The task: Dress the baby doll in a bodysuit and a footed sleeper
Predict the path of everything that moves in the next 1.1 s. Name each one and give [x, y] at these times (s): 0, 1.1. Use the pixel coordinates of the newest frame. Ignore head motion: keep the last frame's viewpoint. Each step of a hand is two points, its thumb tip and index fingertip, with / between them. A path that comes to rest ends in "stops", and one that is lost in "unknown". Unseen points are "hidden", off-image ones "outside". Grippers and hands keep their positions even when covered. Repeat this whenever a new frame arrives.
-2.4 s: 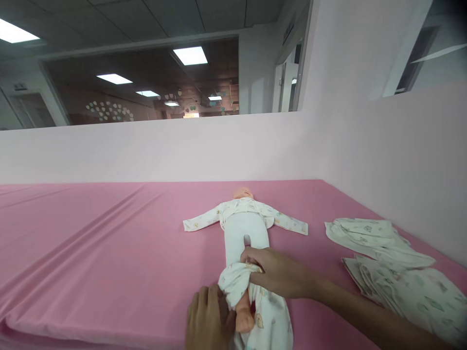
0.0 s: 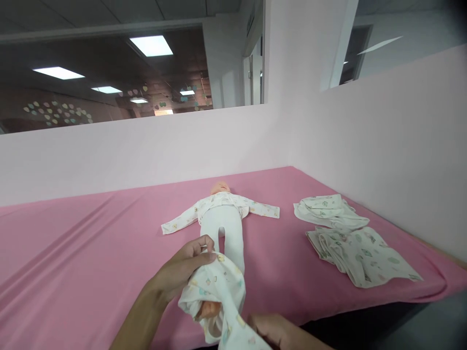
left hand: [219, 254]/[209, 256] [215, 245]/[221, 239]
right hand: outside [224, 248]/[218, 252]

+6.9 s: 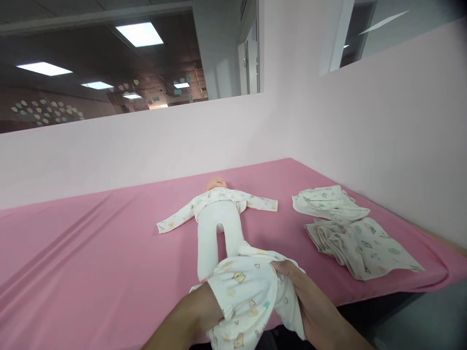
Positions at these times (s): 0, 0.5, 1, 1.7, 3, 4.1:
white patterned baby pants: [252, 292] [240, 303] [234, 307] [233, 309] [252, 289] [248, 289]
right hand: [258, 257]/[251, 254] [246, 285]/[227, 293] [232, 294]/[227, 316] [239, 300]/[227, 322] [259, 266]/[237, 271] [242, 288]/[242, 285]

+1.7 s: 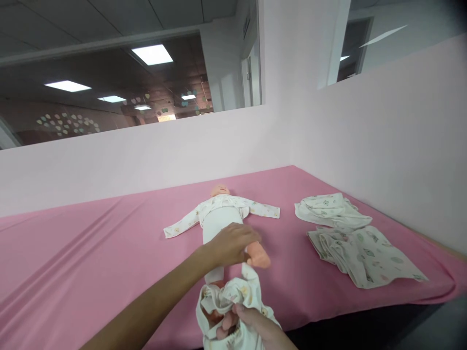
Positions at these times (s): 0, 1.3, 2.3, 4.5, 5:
white patterned baby pants: [235, 306] [253, 290] [249, 289] [237, 298] [236, 296]
left hand: [248, 254]/[256, 248] [255, 318]/[254, 283] [243, 272]/[247, 275] [212, 300]/[218, 291] [210, 278]/[209, 289]
right hand: [240, 297]/[229, 319] [260, 267]/[239, 272] [244, 288]/[243, 285] [256, 249]/[250, 244] [256, 252]/[258, 259]

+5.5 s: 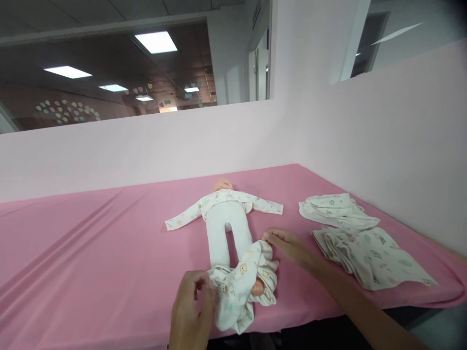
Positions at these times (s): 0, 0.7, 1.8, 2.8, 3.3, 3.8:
white patterned baby pants: [241, 287] [232, 286] [234, 290] [231, 278] [233, 281] [233, 275]
left hand: [212, 281]/[212, 282] [208, 268]/[207, 272] [230, 300]/[209, 260] [207, 279]/[211, 269] [210, 277]/[208, 286] [206, 247]/[205, 259]

